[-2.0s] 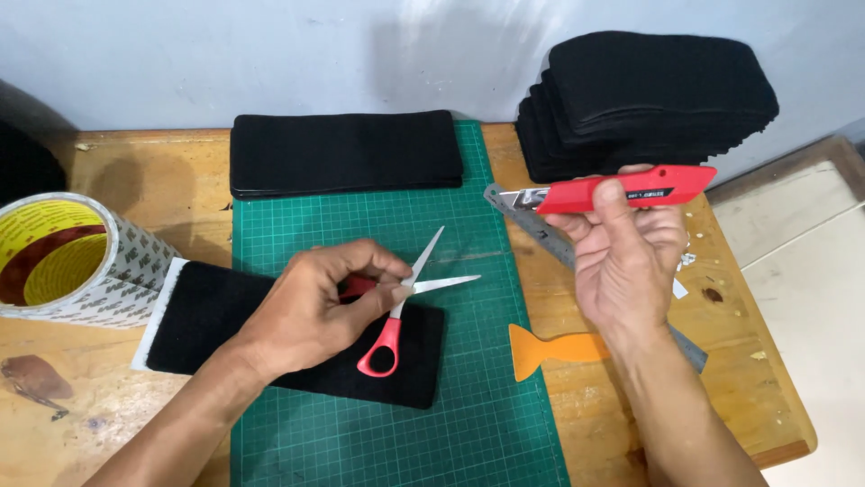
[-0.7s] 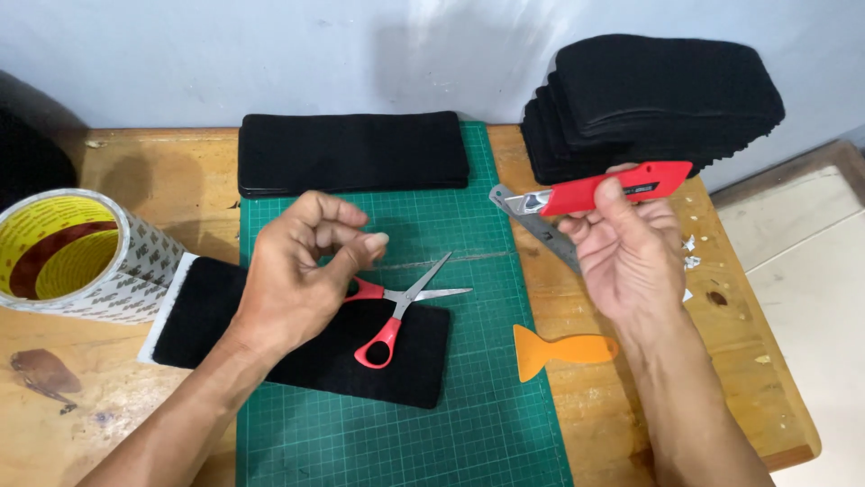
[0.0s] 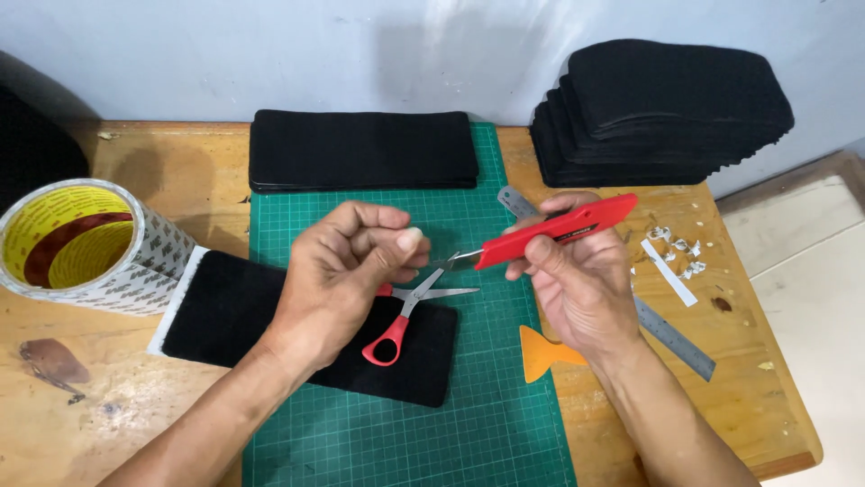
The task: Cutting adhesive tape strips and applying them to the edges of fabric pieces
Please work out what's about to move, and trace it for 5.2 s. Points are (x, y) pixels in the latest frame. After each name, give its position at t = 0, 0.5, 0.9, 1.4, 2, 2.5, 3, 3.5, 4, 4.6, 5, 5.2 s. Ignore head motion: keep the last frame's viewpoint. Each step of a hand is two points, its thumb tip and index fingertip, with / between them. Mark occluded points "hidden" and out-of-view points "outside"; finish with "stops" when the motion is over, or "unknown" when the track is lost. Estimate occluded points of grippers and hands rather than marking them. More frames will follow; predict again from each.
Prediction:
red utility knife: (543, 235) (526, 244) (524, 245) (525, 243) (522, 242) (518, 244) (508, 249) stops
left hand: (410, 237)/(406, 225) (415, 280)/(420, 240) (422, 274)/(416, 241) (412, 270)/(418, 242) (413, 271)/(416, 240) (412, 282)/(421, 250) (420, 304)/(427, 259) (412, 295)/(425, 257) (405, 294)/(421, 256) (408, 298)/(422, 260) (403, 292)/(421, 259) (409, 290)/(420, 260)
right hand: (529, 246)/(547, 212) (511, 255)/(524, 222) (509, 256)/(523, 223) (511, 251)/(526, 221) (511, 249)/(524, 221) (508, 251)/(517, 222) (499, 254)/(507, 228) stops

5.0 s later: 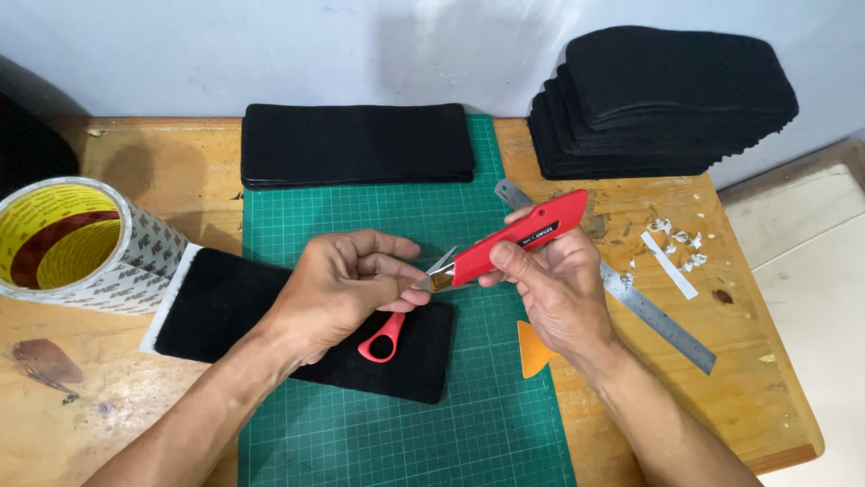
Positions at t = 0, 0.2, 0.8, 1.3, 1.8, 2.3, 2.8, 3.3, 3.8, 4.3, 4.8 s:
red utility knife: (510, 242) (508, 241) (508, 242) (509, 240) (516, 232) (596, 205) (561, 238) (574, 243) stops
red-handled scissors: (396, 319) (396, 319) (396, 319) (396, 319) (396, 319) (396, 319) (410, 296) (415, 285) (424, 249) (429, 254) (436, 272)
left hand: (400, 290)/(418, 255) (405, 288)/(417, 257) (413, 284)/(417, 257) (429, 293)/(420, 246) (420, 260)/(402, 245) (359, 208)/(361, 236) (388, 299)/(392, 281) (383, 285)/(400, 287) (427, 279)/(421, 254) (445, 285)/(427, 268) (414, 239)/(401, 256)
right hand: (495, 249)/(508, 220) (494, 249)/(505, 221) (493, 250)/(506, 221) (495, 249)/(506, 221) (508, 230)/(521, 213) (589, 192)/(596, 181) (553, 229)/(557, 210) (515, 244)/(516, 238) (455, 296)/(471, 295) (447, 307)/(451, 271) (454, 308)/(487, 279)

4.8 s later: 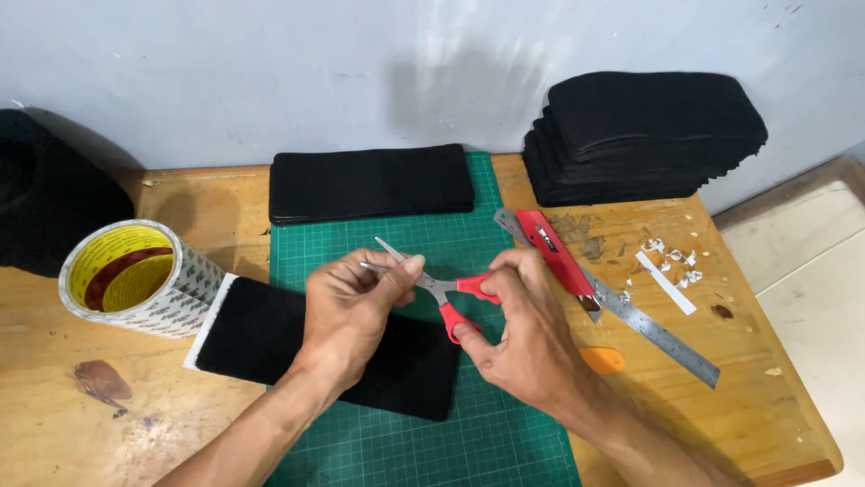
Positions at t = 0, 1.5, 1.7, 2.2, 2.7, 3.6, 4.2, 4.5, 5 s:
red-handled scissors: (437, 287) (497, 256) (524, 245) (472, 288) (516, 236) (490, 253) stops
black fabric piece with white tape backing: (297, 338) (394, 313) (395, 305) (410, 283) (452, 348) (413, 383) (401, 384) (393, 384) (388, 384)
left hand: (419, 261)/(409, 276) (383, 253)/(345, 333) (400, 334)/(336, 409) (386, 244)/(389, 227) (416, 252)/(427, 292) (441, 292)/(428, 302) (440, 281)/(436, 292) (426, 262)/(426, 288) (424, 252)/(433, 289)
right hand: (458, 323)/(486, 295) (481, 305)/(497, 270) (508, 309)/(527, 265) (459, 349)/(480, 298) (477, 282)/(509, 255) (463, 298)/(496, 260) (467, 295)/(501, 257) (467, 294)/(500, 257) (462, 297)/(493, 260)

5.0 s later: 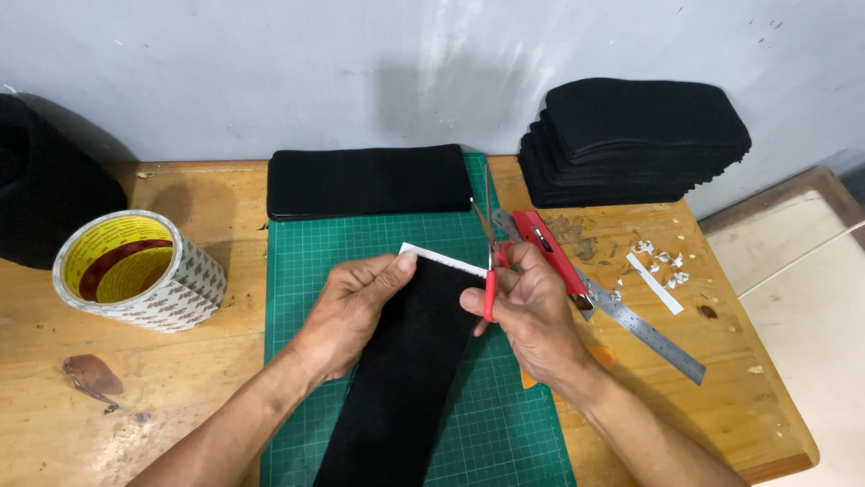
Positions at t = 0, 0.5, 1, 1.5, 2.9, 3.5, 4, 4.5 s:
red-handled scissors: (492, 243) (514, 235) (516, 230) (515, 237) (453, 286) (454, 284) (451, 283) (455, 297)
black fabric piece with white tape backing: (397, 373) (433, 369) (429, 360) (421, 369) (364, 367) (360, 370) (356, 370) (349, 365)
left hand: (426, 248)/(434, 285) (425, 293)/(428, 273) (402, 299)/(423, 260) (423, 295)/(419, 264) (414, 278)/(420, 249) (418, 281)/(425, 252) (415, 283)/(422, 252) (406, 275)/(405, 239)
right hand: (461, 295)/(491, 260) (478, 275)/(516, 247) (488, 267)/(519, 242) (480, 278)/(514, 245) (460, 357)/(454, 348) (457, 355)/(456, 351) (457, 351)/(460, 352) (468, 354)/(461, 356)

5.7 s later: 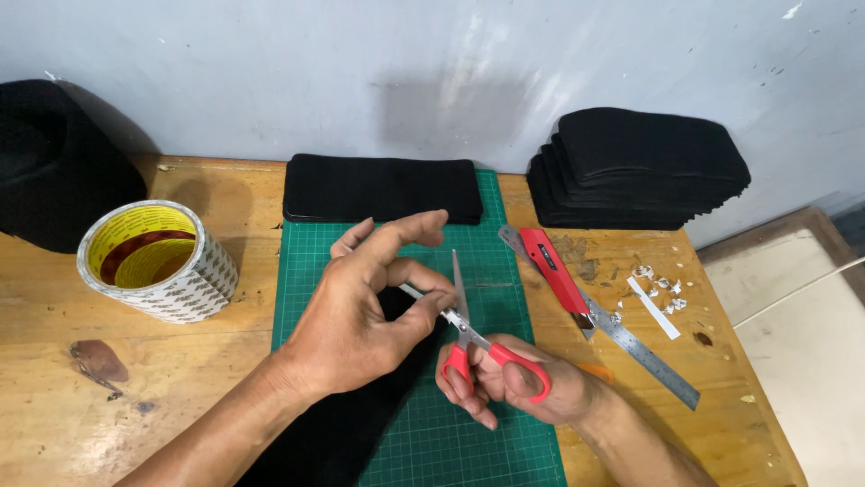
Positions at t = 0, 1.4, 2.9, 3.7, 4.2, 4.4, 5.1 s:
red-handled scissors: (464, 327) (465, 326) (535, 263) (467, 299) (473, 292) stops
black fabric piece with white tape backing: (345, 417) (358, 426) (353, 391) (357, 339) (372, 355) (373, 354) (364, 356)
left hand: (447, 302)/(446, 226) (463, 305)/(446, 248) (411, 329)/(403, 313) (399, 270)/(359, 270) (424, 294)/(387, 292) (425, 296)/(391, 293) (420, 298)/(402, 293)
right hand: (514, 372)/(469, 397) (525, 363)/(470, 406) (475, 317)/(500, 270) (464, 359)/(459, 353) (474, 358)/(460, 352) (477, 357)/(463, 354) (464, 356)/(467, 359)

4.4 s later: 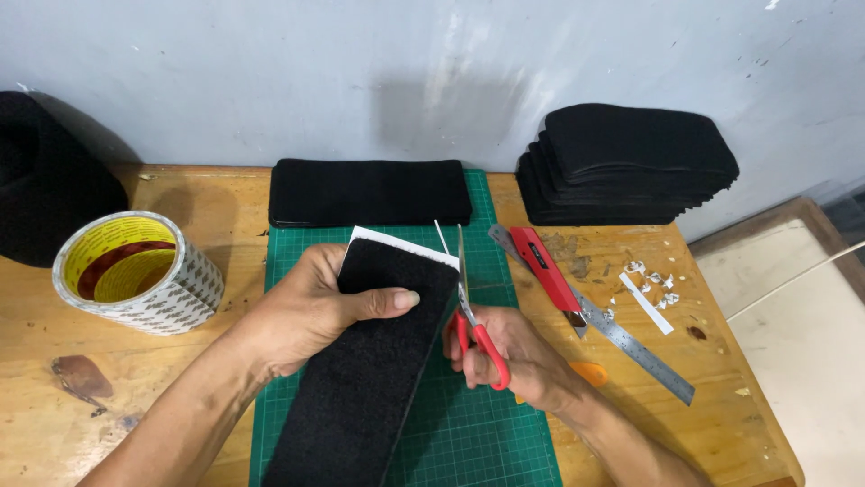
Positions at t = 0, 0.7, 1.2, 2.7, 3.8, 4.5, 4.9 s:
red-handled scissors: (462, 295) (459, 295) (454, 296) (439, 318) (435, 319) (444, 331) (437, 334)
black fabric piece with white tape backing: (362, 363) (353, 365) (341, 366) (299, 382) (294, 383) (297, 393) (293, 398)
left hand: (413, 301)/(379, 299) (409, 303)/(390, 299) (400, 302)/(371, 301) (380, 325)/(394, 305) (376, 326)/(398, 301) (386, 338)/(399, 327) (375, 343)/(372, 342)
right hand: (467, 362)/(455, 358) (455, 361)/(459, 363) (453, 364)/(463, 373) (461, 394)/(473, 386) (457, 398)/(472, 389) (461, 407)/(466, 394) (466, 409)/(479, 398)

